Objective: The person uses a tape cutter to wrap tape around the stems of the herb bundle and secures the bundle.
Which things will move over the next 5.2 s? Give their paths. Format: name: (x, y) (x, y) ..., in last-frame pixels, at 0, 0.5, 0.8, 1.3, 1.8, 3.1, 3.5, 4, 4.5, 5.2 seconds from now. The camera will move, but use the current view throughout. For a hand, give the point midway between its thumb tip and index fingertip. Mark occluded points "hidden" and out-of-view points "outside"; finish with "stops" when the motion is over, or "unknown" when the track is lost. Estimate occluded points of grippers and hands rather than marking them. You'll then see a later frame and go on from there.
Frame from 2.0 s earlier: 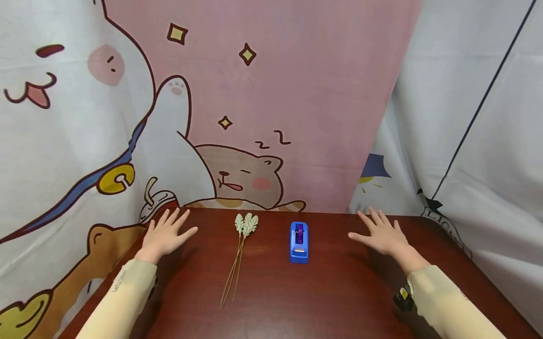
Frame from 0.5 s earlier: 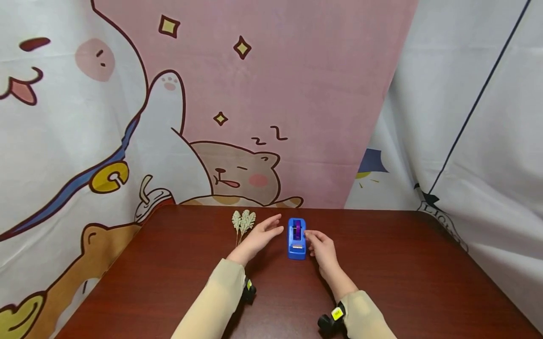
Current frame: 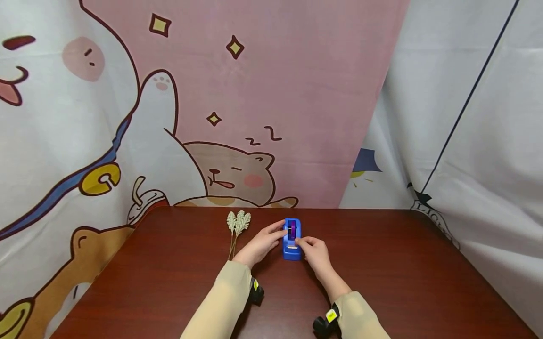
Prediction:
strip of clear tape: hidden hidden hidden hidden hidden hidden hidden (292, 245) (293, 251) (294, 259)
right hand: (302, 242) (301, 243) (300, 244) (298, 244) (298, 243) (298, 243) (298, 245) (298, 253) (298, 261) (300, 273)

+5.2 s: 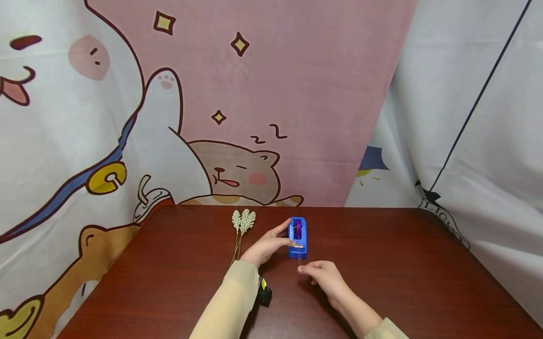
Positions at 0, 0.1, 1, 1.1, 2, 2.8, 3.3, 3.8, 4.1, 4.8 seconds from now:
strip of clear tape: (300, 258) (300, 259) (301, 264) (301, 265) (300, 271) stops
right hand: (306, 272) (306, 273) (308, 284) (309, 286) (306, 297) stops

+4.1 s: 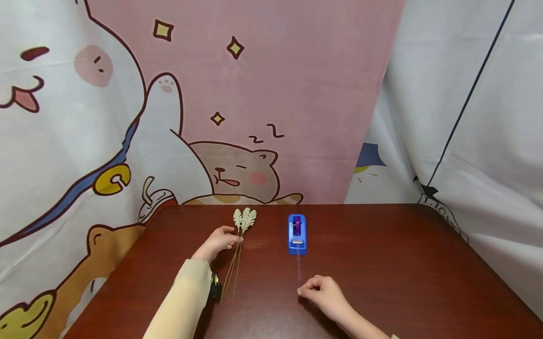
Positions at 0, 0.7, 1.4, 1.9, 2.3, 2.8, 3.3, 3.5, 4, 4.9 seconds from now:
pale green herb bundle: (239, 241) (240, 241) (241, 239) (240, 239) (237, 238) (237, 239) (236, 238) (236, 239) (225, 224) (234, 271)
strip of clear tape: (299, 268) (299, 268) (298, 268) (298, 268) (299, 268) (299, 268) (299, 267) (299, 267) (297, 264) (294, 250)
left hand: (244, 235) (247, 244) (244, 246) (243, 245) (246, 242) (243, 240) (240, 246) (239, 249) (221, 236) (214, 281)
right hand: (305, 294) (305, 295) (305, 294) (305, 294) (306, 295) (306, 295) (305, 294) (305, 294) (302, 290) (299, 261)

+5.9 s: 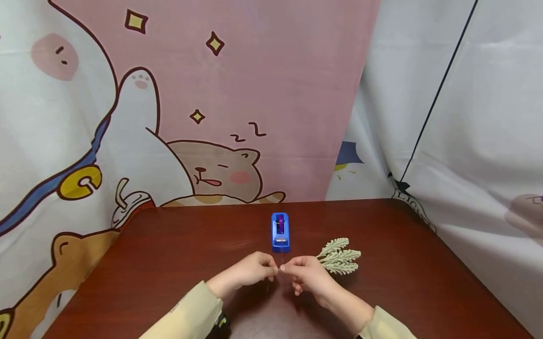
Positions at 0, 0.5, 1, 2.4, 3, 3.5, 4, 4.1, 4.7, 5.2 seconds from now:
right hand: (287, 272) (286, 281) (286, 285) (289, 272) (286, 277) (288, 275) (300, 264) (300, 264) (301, 277) (301, 276)

